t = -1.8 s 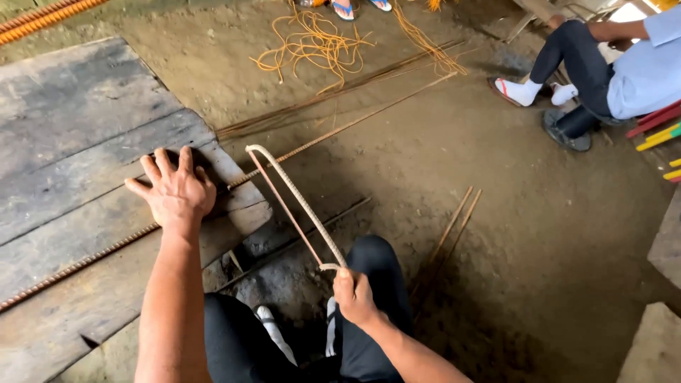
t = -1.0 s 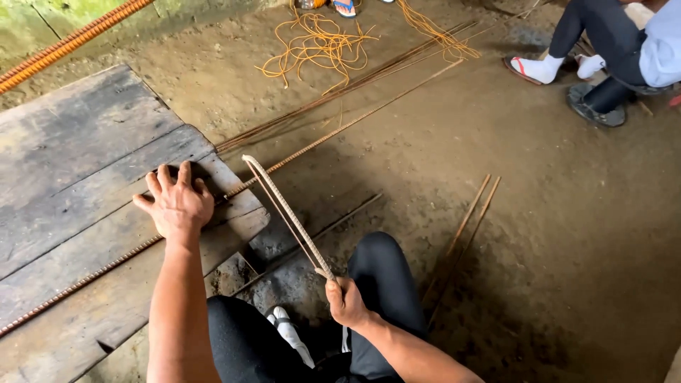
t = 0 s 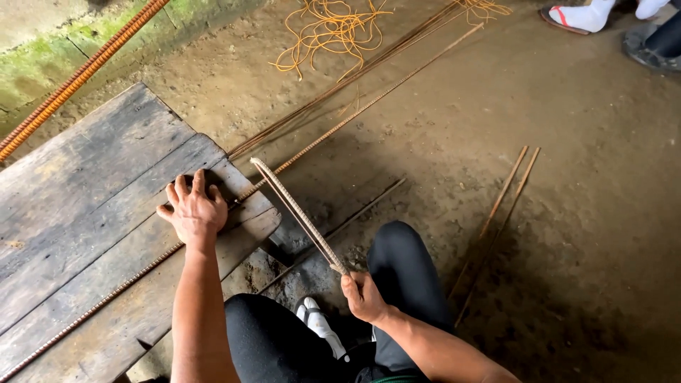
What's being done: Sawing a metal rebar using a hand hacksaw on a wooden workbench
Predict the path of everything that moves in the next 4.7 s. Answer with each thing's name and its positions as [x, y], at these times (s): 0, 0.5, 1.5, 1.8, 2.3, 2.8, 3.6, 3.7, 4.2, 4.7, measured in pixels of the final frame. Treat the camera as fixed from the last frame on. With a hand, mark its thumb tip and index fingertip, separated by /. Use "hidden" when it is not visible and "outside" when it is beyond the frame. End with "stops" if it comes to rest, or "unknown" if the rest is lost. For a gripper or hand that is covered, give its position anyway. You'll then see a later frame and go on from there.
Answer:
hacksaw with bent rebar frame: [301, 216] [302, 217] [303, 216] [302, 213] [300, 207] [298, 207] [298, 209] [298, 208] [304, 201] [252, 146]
right hand: [343, 280]/[356, 294] [344, 281]/[358, 294] [349, 278]/[359, 294] [356, 274]/[362, 289] [350, 268]/[363, 287] [349, 267]/[361, 287] [348, 269]/[360, 287] [349, 268]/[361, 288] [361, 261]/[368, 279] [305, 198]/[300, 192]

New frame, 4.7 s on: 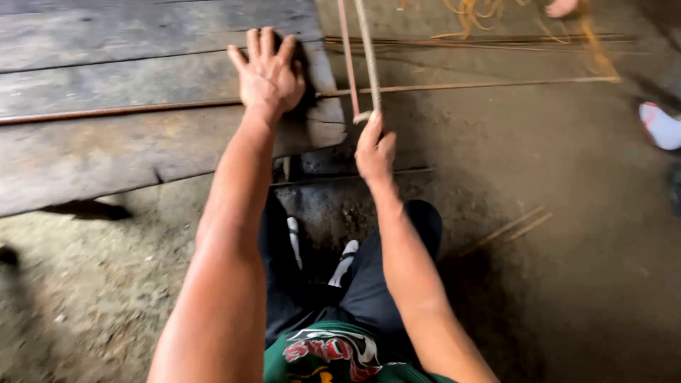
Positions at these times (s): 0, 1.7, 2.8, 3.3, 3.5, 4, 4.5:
hacksaw with bent rebar frame: [359, 53] [378, 153] [366, 60] [380, 129] [370, 72] [377, 123] [383, 148]
right hand: [373, 138]/[371, 129] [396, 234]/[389, 250] [392, 137]/[381, 137] [406, 211]/[398, 227] [393, 152]/[391, 154] [406, 209]/[395, 218] [409, 232]/[398, 250]

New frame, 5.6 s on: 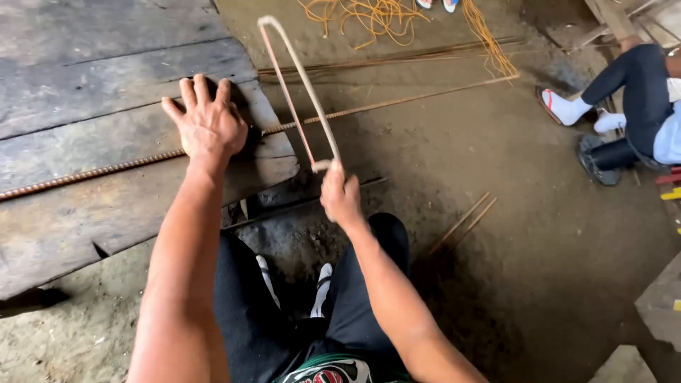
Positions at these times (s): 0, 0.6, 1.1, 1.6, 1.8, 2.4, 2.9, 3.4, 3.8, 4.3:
hacksaw with bent rebar frame: [301, 96] [297, 89] [298, 75] [323, 160] [310, 124] [323, 156] [306, 104] [295, 77] [328, 160] [319, 141]
right hand: [343, 185]/[333, 180] [327, 201]/[325, 195] [333, 151]/[318, 164] [355, 230]/[354, 252] [342, 185]/[336, 210] [330, 184]/[320, 197] [338, 169]/[324, 198] [327, 146]/[317, 167] [360, 226]/[358, 226] [360, 218]/[351, 209]

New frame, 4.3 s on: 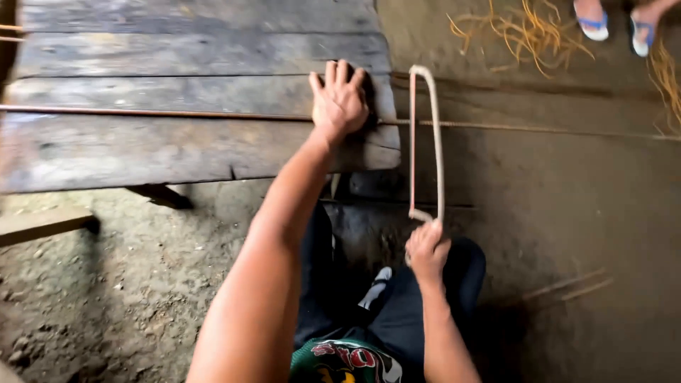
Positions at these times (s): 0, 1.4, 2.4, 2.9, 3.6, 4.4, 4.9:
hacksaw with bent rebar frame: [427, 147] [419, 158] [429, 147] [435, 90] [443, 65] [432, 69] [422, 67]
left hand: [362, 98]/[362, 73] [361, 97]/[363, 73] [361, 97]/[363, 71] [367, 101]/[368, 73] [377, 95]/[375, 75] stops
right hand: [439, 233]/[433, 222] [432, 249]/[430, 243] [442, 238]/[436, 226] [439, 150]/[435, 155] [448, 144]/[425, 168] [426, 140]/[408, 164] [415, 142]/[406, 154]

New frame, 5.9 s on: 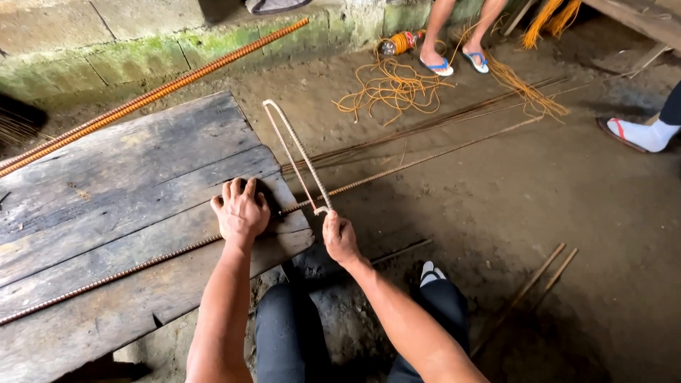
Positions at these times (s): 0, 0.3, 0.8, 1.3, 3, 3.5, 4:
hacksaw with bent rebar frame: [299, 157] [298, 154] [302, 153] [310, 169] [336, 214] [309, 171] [314, 171]
right hand: [326, 220]/[330, 219] [329, 214]/[329, 231] [329, 221]/[334, 218] [340, 222]/[340, 244] [365, 296]/[370, 295] [354, 244]/[353, 238] [365, 239]/[368, 244]

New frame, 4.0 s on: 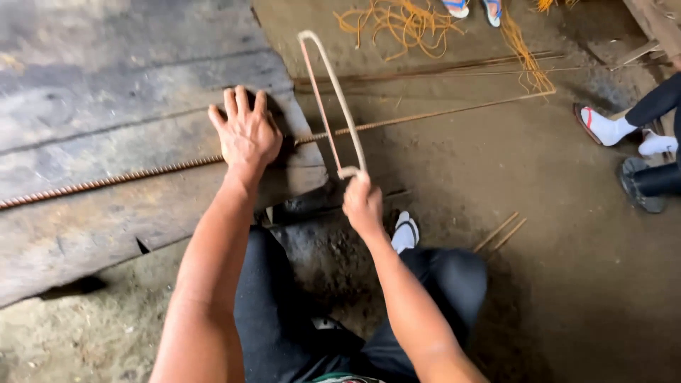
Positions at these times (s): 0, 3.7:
hacksaw with bent rebar frame: [333, 104] [343, 196]
right hand: [376, 193]/[378, 199] [367, 283]/[374, 298]

